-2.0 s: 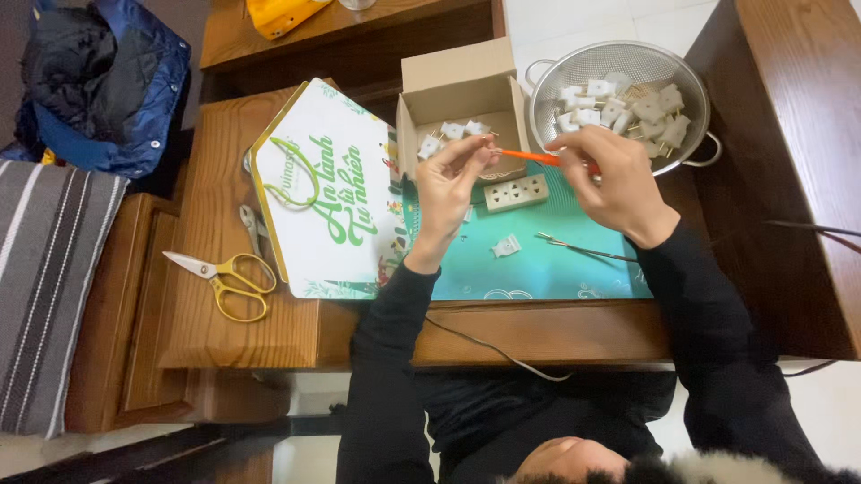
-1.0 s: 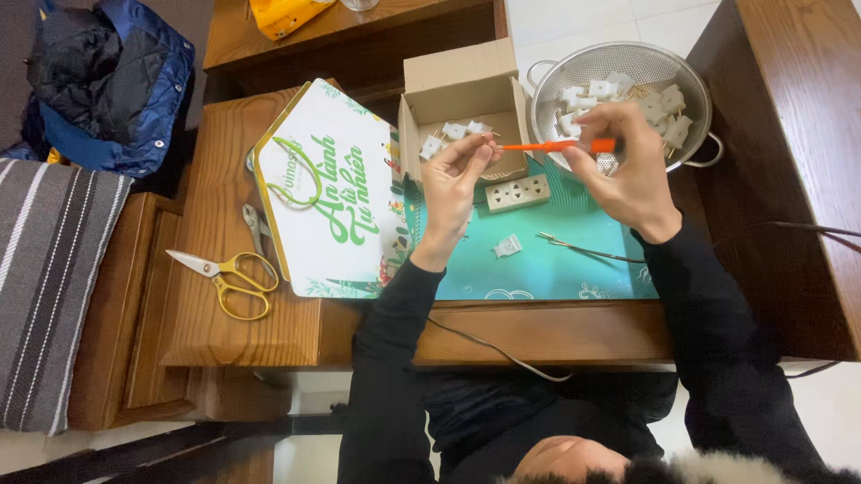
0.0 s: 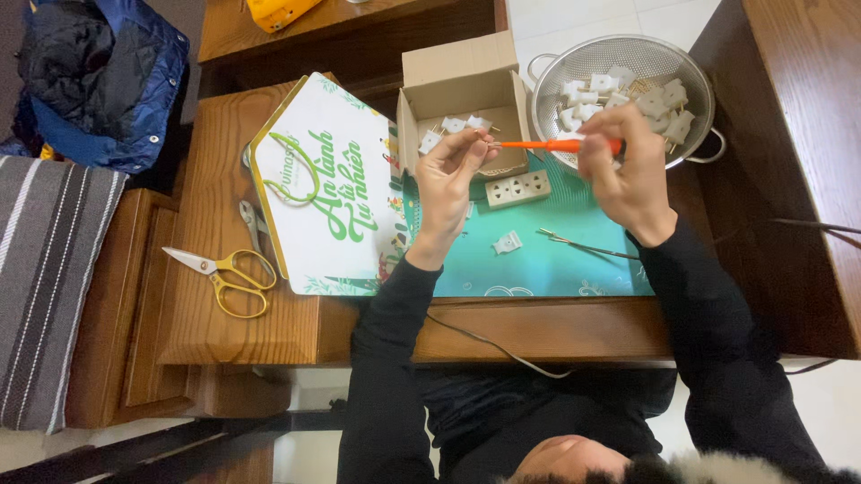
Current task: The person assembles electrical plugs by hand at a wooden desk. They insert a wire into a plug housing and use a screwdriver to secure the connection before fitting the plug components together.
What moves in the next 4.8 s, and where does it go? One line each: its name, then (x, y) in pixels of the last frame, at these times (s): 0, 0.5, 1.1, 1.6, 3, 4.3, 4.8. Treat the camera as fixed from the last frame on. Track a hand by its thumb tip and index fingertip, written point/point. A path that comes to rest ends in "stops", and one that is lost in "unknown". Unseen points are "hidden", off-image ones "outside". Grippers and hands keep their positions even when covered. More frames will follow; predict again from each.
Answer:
orange screwdriver: (560, 145) (559, 147) (581, 143) (588, 137) hidden (572, 196) (572, 196)
dark electrical cord: (622, 255) (622, 255) (622, 255) (622, 255) (622, 255) (697, 201) (683, 201)
left hand: (482, 144)/(481, 128) (481, 143)/(481, 124) (495, 153)/(499, 144) (493, 152)/(498, 141) (481, 150)/(484, 126) (481, 146)/(480, 123) (496, 153)/(497, 132)
right hand: (585, 137)/(583, 135) (574, 140)/(579, 132) (594, 132)/(608, 117) (609, 124)/(618, 121) (583, 195)/(586, 204) (559, 174)/(550, 165) (551, 157)/(552, 148)

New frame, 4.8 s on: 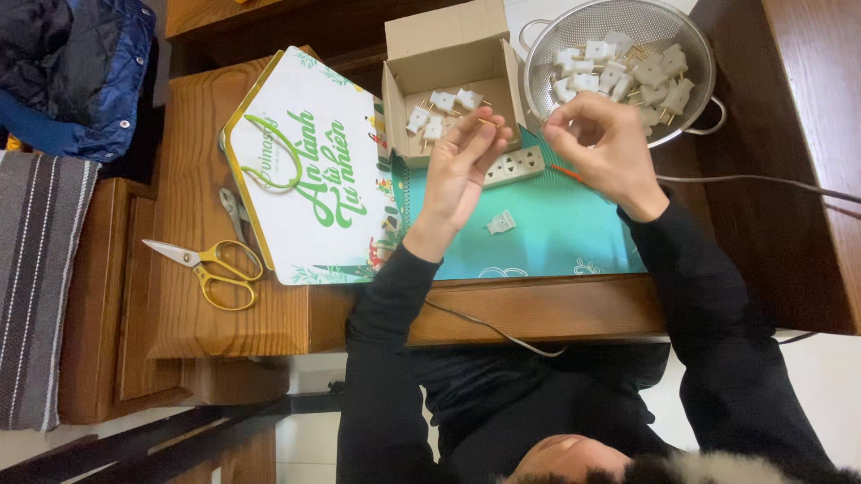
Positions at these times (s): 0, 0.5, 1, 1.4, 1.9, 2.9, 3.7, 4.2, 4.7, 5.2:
dark electrical cord: (686, 179) (675, 176) (682, 172) (692, 163) (679, 181) (756, 181) (717, 192) (714, 193) (709, 195) (717, 186)
brass plug pin: (486, 122) (515, 134) (518, 134) (518, 135) (511, 134) stops
left hand: (488, 130)/(488, 107) (507, 138)/(509, 120) (512, 140)/(514, 124) (516, 141)/(514, 123) (514, 140)/(509, 122) (515, 140)/(511, 118) (508, 138)/(514, 125) stops
right hand: (546, 133)/(547, 124) (535, 142)/(536, 142) (535, 143)/(539, 142) (536, 139)/(538, 139) (527, 138)/(527, 138) (531, 131)/(537, 116) (524, 137)/(533, 122) (525, 139)/(531, 117) (526, 141)/(535, 116) (528, 137)/(535, 128)

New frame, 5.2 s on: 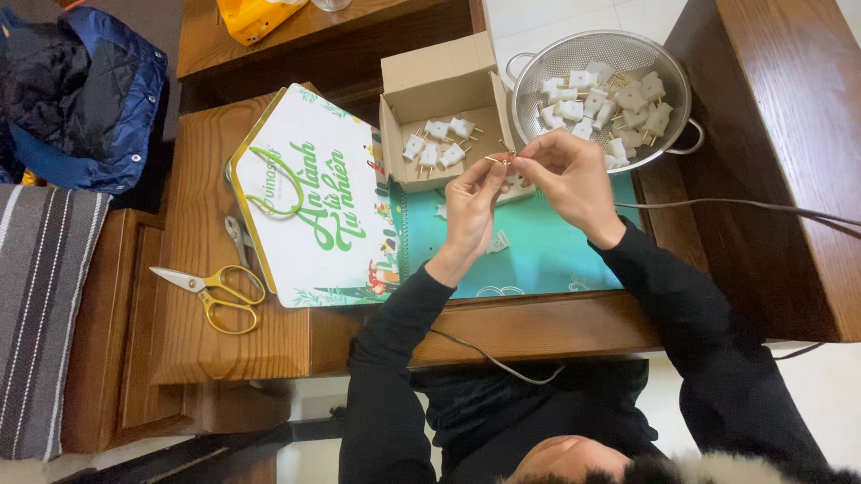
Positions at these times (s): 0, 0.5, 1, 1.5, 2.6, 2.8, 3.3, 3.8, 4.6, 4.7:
orange screwdriver: hidden hidden hidden (586, 207) (586, 207) (586, 207) (586, 207) (586, 207) (563, 189) (540, 203)
dark electrical cord: (651, 206) (653, 217) (648, 211) (645, 209) (644, 205) (645, 205) (644, 205) (623, 197) stops
brass plug pin: (496, 160) (499, 162) (492, 157) (495, 159) (489, 156) (489, 155) (490, 159) (458, 145) stops
left hand: (502, 165)/(504, 153) (504, 167)/(506, 153) (500, 163)/(502, 151) (502, 164)/(509, 152) (495, 161)/(499, 149) (496, 161)/(500, 148) (495, 163)/(497, 152) (468, 152)/(472, 139) (462, 150)/(468, 136) (461, 149)/(467, 135)
right hand: (515, 162)/(521, 154) (516, 162)/(519, 157) (508, 169)/(504, 159) (515, 166)/(516, 164) (517, 166)/(511, 162) (515, 167)/(514, 165) (512, 166)/(511, 164) (525, 237)/(532, 235) (575, 196)/(570, 203) (582, 208)/(577, 209)

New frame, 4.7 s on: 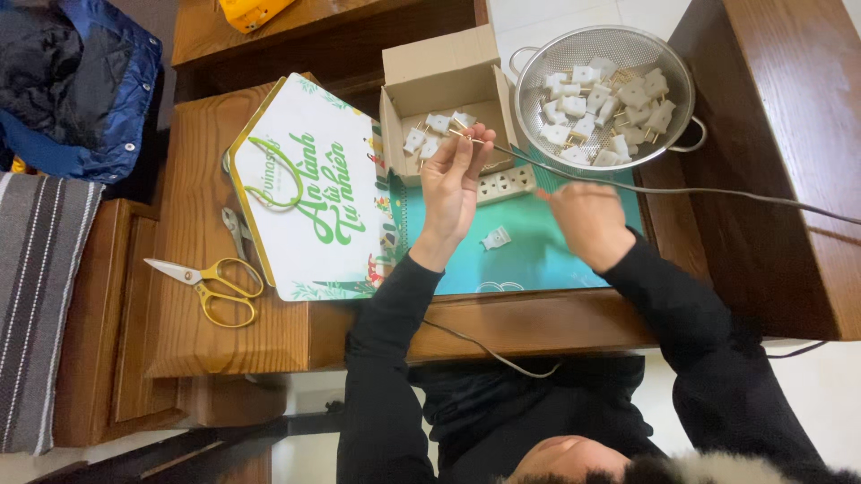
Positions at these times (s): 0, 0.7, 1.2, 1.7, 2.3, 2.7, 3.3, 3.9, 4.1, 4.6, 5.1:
orange screwdriver: (549, 196) (577, 131) (558, 147) (562, 152) (572, 145) (579, 143) (575, 139) (572, 142) (571, 136) (573, 137) (569, 143)
dark electrical cord: (630, 187) (605, 191) (591, 192) (593, 195) (610, 204) (611, 208) (600, 207) (600, 209) (599, 209) (613, 211) (619, 212)
brass plug pin: (463, 134) (477, 143) (485, 145) (493, 149) stops
left hand: (464, 142)/(470, 127) (478, 149)/(488, 140) (486, 150)/(494, 139) (496, 154)/(504, 145) (502, 157)/(512, 149) (502, 157)/(512, 149) (502, 158)/(512, 149) (499, 156)/(508, 148) stops
right hand: (584, 203)/(579, 205) (582, 134)/(576, 117) (563, 145)/(564, 141) (573, 136)/(576, 143) (574, 142)/(591, 138) (590, 126)/(611, 138) (594, 130)/(602, 115) (579, 125)/(601, 129) (583, 127)/(596, 115) (577, 124)/(599, 129) (568, 144)/(588, 140)

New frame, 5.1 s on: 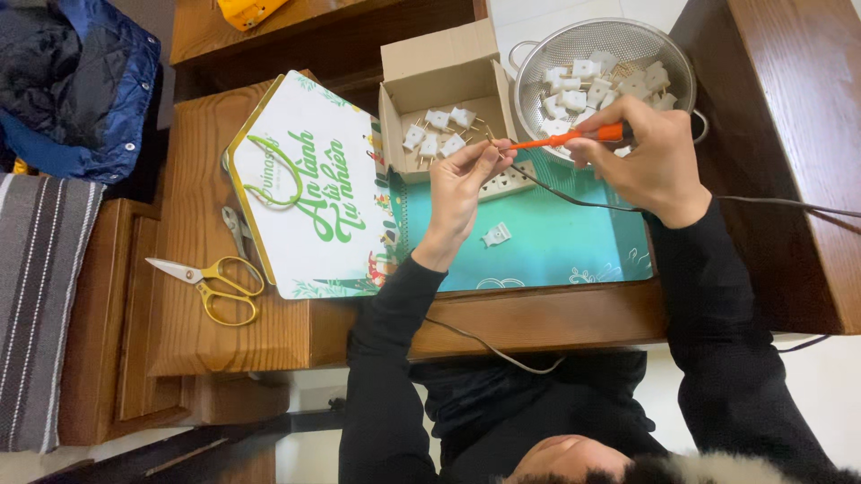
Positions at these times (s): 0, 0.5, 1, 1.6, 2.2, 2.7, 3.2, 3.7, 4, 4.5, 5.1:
orange screwdriver: (566, 137) (570, 133) (563, 138) (565, 137) (561, 137) (504, 207) (552, 214) (524, 198) stops
dark electrical cord: (619, 207) (619, 207) (620, 214) (591, 199) (590, 198) (681, 189) (630, 179) (631, 182) (642, 205) (647, 198) (643, 206)
brass plug pin: (494, 144) (494, 144) (497, 147) (493, 147) (492, 144) (475, 134) (460, 128) (468, 131) (490, 141) (493, 145) (482, 146)
left hand: (494, 151)/(503, 143) (495, 150)/(500, 139) (499, 153)/(504, 143) (496, 154)/(502, 146) (495, 152)/(501, 144) (469, 137)/(477, 129) (462, 134)/(469, 123) (467, 135)/(470, 124) (486, 145)/(489, 131) (515, 159)/(502, 129) (491, 144)/(491, 129)
right hand: (567, 139)/(587, 134) (575, 135)/(587, 115) (561, 141)/(578, 132) (558, 124)/(585, 129) (562, 121)/(587, 128) (543, 219)/(532, 204) (585, 213)/(593, 212) (524, 247)/(553, 236) (511, 158)/(519, 139) (515, 156)/(514, 169) (513, 165)/(509, 164)

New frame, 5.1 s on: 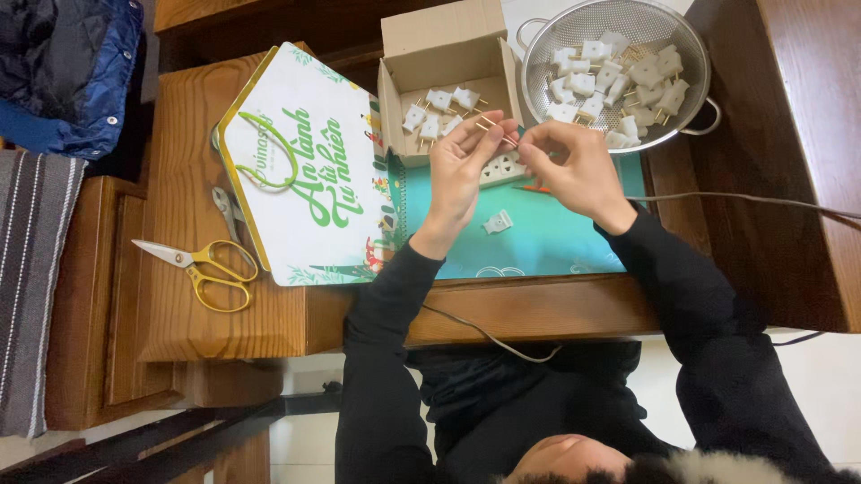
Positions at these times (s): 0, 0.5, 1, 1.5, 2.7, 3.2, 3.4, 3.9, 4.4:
dark electrical cord: (657, 198) (658, 197) (656, 199) (655, 196) (693, 194) (690, 194) (676, 195) (664, 188) (633, 178)
brass plug pin: (490, 130) (495, 132) (498, 130) (498, 133) (535, 97) (528, 113) (523, 118) (510, 130) (444, 92)
white plug housing half: hidden hidden hidden hidden hidden (490, 126) (499, 133) (511, 128) (461, 105)
left hand: (500, 128)/(499, 112) (507, 131)/(509, 114) (505, 127)/(511, 114) (505, 128)/(509, 111) (466, 175)/(466, 171) (503, 135)/(494, 121) (512, 138)/(500, 109) (520, 138)/(520, 129) (461, 110)/(468, 100)
right hand: (522, 151)/(517, 150) (523, 144)/(521, 147) (521, 141)/(521, 143) (520, 141)/(517, 140) (566, 102)/(554, 108) (548, 130)/(543, 123) (538, 131)/(540, 119) (517, 143)/(525, 133) (523, 152)/(526, 150)

